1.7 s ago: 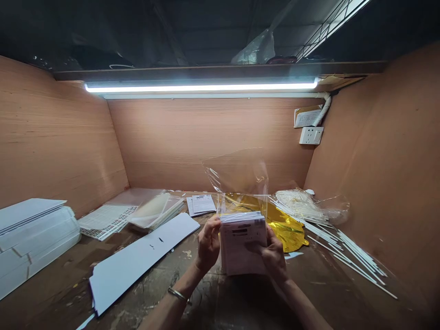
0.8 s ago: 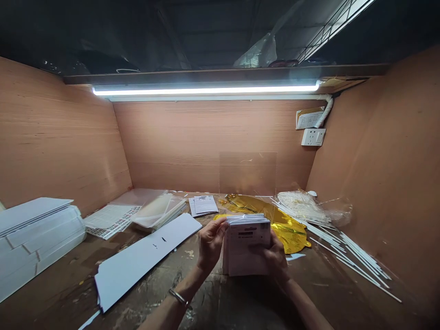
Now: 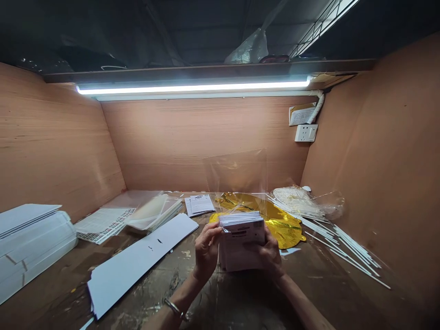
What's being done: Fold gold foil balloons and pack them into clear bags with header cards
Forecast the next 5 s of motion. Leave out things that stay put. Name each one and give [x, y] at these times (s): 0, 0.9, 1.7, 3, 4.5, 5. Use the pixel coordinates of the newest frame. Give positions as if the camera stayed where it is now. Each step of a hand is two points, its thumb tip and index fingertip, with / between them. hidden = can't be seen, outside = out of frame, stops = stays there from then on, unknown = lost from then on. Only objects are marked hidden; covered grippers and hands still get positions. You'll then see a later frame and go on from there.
stack of packaged balloon cards: [241, 241] [245, 243] [241, 243] [238, 249] [225, 230] [218, 230]
large clear plastic bag: [239, 196] [247, 216] [241, 228] [238, 251] [225, 243] [219, 244]
left hand: [222, 236]/[223, 232] [230, 251]/[230, 239] [229, 235]/[226, 222] [231, 267]/[233, 239] [262, 327]/[245, 265] [269, 303]/[256, 269]
right hand: [249, 241]/[251, 225] [259, 251]/[259, 226] [250, 238]/[248, 227] [250, 266]/[243, 251] [230, 244]/[226, 241] [226, 244]/[223, 244]

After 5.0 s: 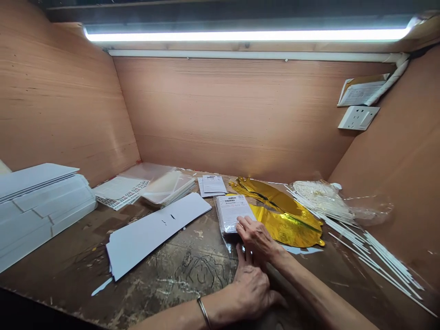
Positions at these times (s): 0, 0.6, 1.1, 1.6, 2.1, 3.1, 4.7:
stack of packaged balloon cards: [234, 215] [237, 215] [230, 212] [230, 214] [231, 214] [240, 225] [243, 254]
large clear plastic bag: [234, 229] [237, 234] [235, 237] [235, 235] [235, 239] [240, 231] [243, 257]
left hand: [290, 302]/[274, 262] [283, 310]/[265, 254] [250, 222]/[245, 212] [244, 227]/[241, 211] [244, 224]/[241, 209] [216, 265]/[230, 263] [223, 259]/[219, 261]
right hand: [242, 231]/[239, 230] [259, 228]/[254, 225] [257, 252]/[255, 236] [265, 259]/[263, 263] [389, 239]/[374, 245] [280, 262]/[268, 255] [267, 259]/[271, 262]

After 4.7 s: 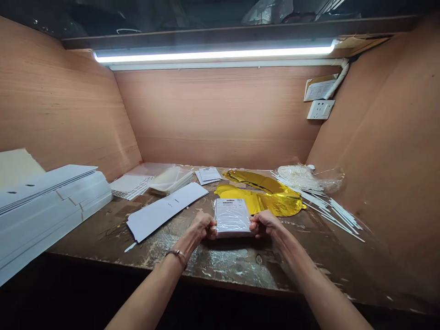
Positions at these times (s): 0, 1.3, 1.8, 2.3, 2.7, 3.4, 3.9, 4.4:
stack of packaged balloon cards: [232, 217] [201, 196] hidden hidden hidden hidden hidden hidden
large clear plastic bag: [232, 219] [201, 197] hidden hidden hidden hidden hidden hidden
gold foil balloon: [261, 201] [261, 201] [261, 201] [261, 201] [253, 201] [266, 186] [249, 151] [253, 199]
left hand: [218, 223]/[215, 223] [180, 224]/[186, 214] unknown

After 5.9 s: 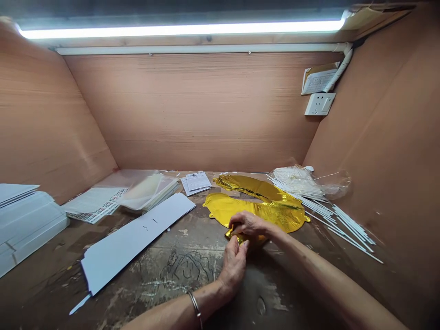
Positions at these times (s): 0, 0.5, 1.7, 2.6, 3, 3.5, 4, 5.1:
gold foil balloon: [249, 238] [245, 248] [247, 228] [236, 225] [235, 238] [233, 245] [232, 247] [231, 240]
white folding header card: [140, 237] [140, 237] [140, 237] [140, 237] [140, 237] [139, 232] [136, 232] [211, 236]
left hand: [248, 240]/[250, 236] [252, 278]/[250, 250] [237, 228]/[236, 228] [234, 229]/[233, 222] [217, 233]/[214, 231] [161, 234]/[156, 235] [151, 236]/[153, 239] [198, 218]/[201, 210]
right hand: [235, 231]/[230, 230] [230, 228]/[227, 225] [259, 231]/[259, 228] [253, 237]/[247, 233] [242, 234]/[239, 237] stops

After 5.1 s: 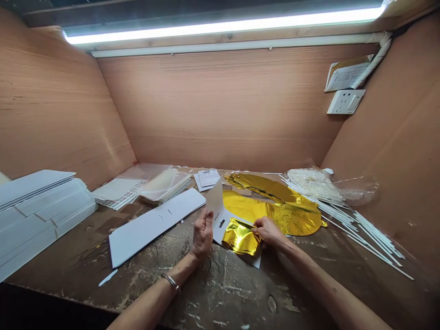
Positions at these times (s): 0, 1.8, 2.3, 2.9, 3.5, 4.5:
white folding header card: [227, 229] [212, 224] [225, 215] [247, 190] [258, 238] [244, 246]
small clear plastic bag: hidden [158, 180] [159, 179] [208, 200] [219, 205] [221, 206]
right hand: [254, 231]/[253, 234] [235, 226]/[228, 236] [243, 213]/[240, 216] [255, 198]/[253, 196] [271, 228]/[266, 233] [256, 237]/[253, 240]

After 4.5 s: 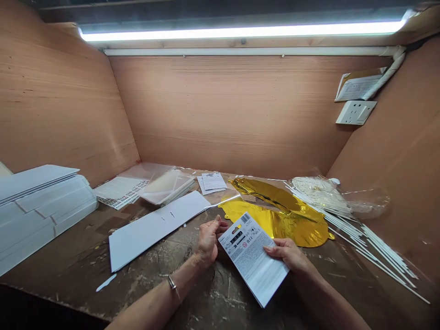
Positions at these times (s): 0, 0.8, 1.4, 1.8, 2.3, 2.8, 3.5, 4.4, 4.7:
white folding header card: [253, 258] [254, 253] [253, 237] [255, 240] [254, 238] [255, 238] [252, 234] [251, 235] [247, 235]
small clear plastic bag: [230, 214] [234, 218] [254, 199] [260, 224] [259, 244] [268, 256] [265, 248] [262, 247] [259, 245]
white plastic straw: hidden hidden hidden hidden hidden hidden [353, 238] [288, 252] [283, 251]
left hand: [222, 216]/[227, 225] [229, 220]/[232, 228] [249, 223]/[253, 216] [249, 238]/[254, 231] [245, 238]/[250, 233] [248, 229]/[234, 216] [256, 257]/[256, 245] [259, 252]/[255, 255] [254, 251]/[253, 254]
right hand: [263, 247]/[259, 250] [263, 245]/[260, 248] [268, 232]/[266, 218] [270, 238]/[263, 232] [267, 249]/[261, 249] [289, 231]/[289, 231] [373, 239]/[373, 245] [294, 255]/[290, 256] [284, 242]/[284, 242]

